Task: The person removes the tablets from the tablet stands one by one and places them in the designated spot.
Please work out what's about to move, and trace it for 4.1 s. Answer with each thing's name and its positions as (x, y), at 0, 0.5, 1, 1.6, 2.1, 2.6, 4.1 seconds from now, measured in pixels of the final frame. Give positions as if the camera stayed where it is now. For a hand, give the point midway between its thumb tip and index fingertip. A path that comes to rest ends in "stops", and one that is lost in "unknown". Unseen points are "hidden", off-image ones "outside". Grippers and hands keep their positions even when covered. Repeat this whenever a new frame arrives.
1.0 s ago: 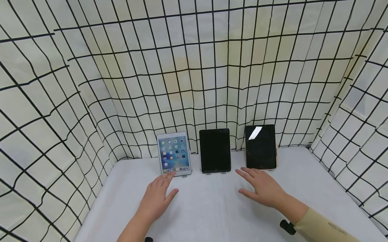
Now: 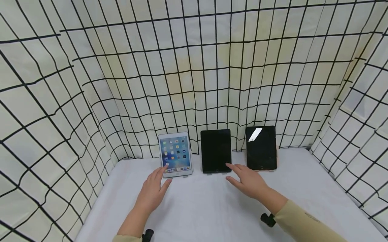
left hand: (162, 171) (157, 169) (155, 166) (153, 163) (155, 160) (155, 156) (156, 155)
right hand: (218, 171) (212, 169) (204, 165) (197, 164) (190, 159) (184, 154) (183, 152)

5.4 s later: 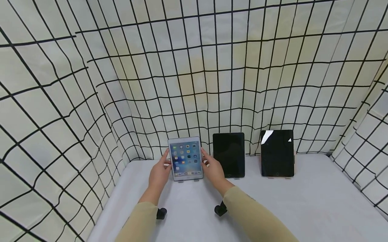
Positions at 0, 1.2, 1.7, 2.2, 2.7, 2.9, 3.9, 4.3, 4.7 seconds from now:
white tablet with lit screen: (186, 159) (187, 164) (191, 169) (193, 172) (192, 177) (191, 179) (190, 186) (189, 190) (186, 194)
left hand: (163, 156) (162, 161) (166, 165) (167, 168) (166, 171) (166, 173) (164, 180) (163, 184) (162, 189)
right hand: (194, 155) (197, 159) (201, 162) (203, 165) (202, 168) (201, 170) (199, 176) (197, 180) (196, 185)

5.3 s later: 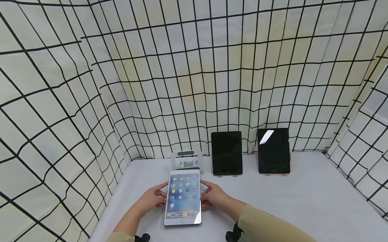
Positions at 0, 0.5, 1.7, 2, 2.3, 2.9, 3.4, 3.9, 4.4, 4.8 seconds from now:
white tablet with lit screen: (183, 196) (183, 200) (182, 206) stops
left hand: (160, 191) (161, 193) (161, 200) (160, 201) (161, 203) (161, 202) (160, 202) (158, 202) (162, 197) (171, 193)
right hand: (193, 188) (193, 192) (193, 199) (192, 199) (192, 199) (192, 201) (192, 201) (194, 201) (197, 199) (201, 198)

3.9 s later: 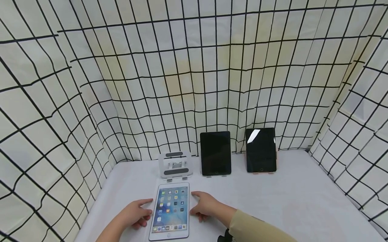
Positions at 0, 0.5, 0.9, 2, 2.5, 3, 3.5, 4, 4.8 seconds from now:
left hand: (145, 206) (150, 200) (159, 196) (176, 187) (180, 183) (183, 179) (184, 173) (188, 167) (191, 161)
right hand: (183, 203) (187, 201) (190, 199) (208, 188) (224, 179) (228, 176) (229, 172) (227, 167) (225, 159)

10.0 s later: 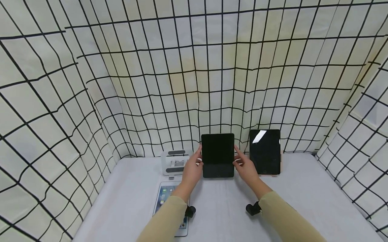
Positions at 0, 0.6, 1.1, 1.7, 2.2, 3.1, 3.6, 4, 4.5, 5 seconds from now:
black tablet: (218, 156) (218, 158) (219, 162) (219, 168) (220, 175) (222, 190) (222, 200) (223, 204) stops
left hand: (194, 153) (195, 156) (195, 160) (195, 165) (195, 171) (197, 185) (197, 194) (198, 198) stops
right hand: (226, 153) (227, 155) (227, 159) (229, 164) (229, 170) (231, 185) (231, 193) (231, 198) stops

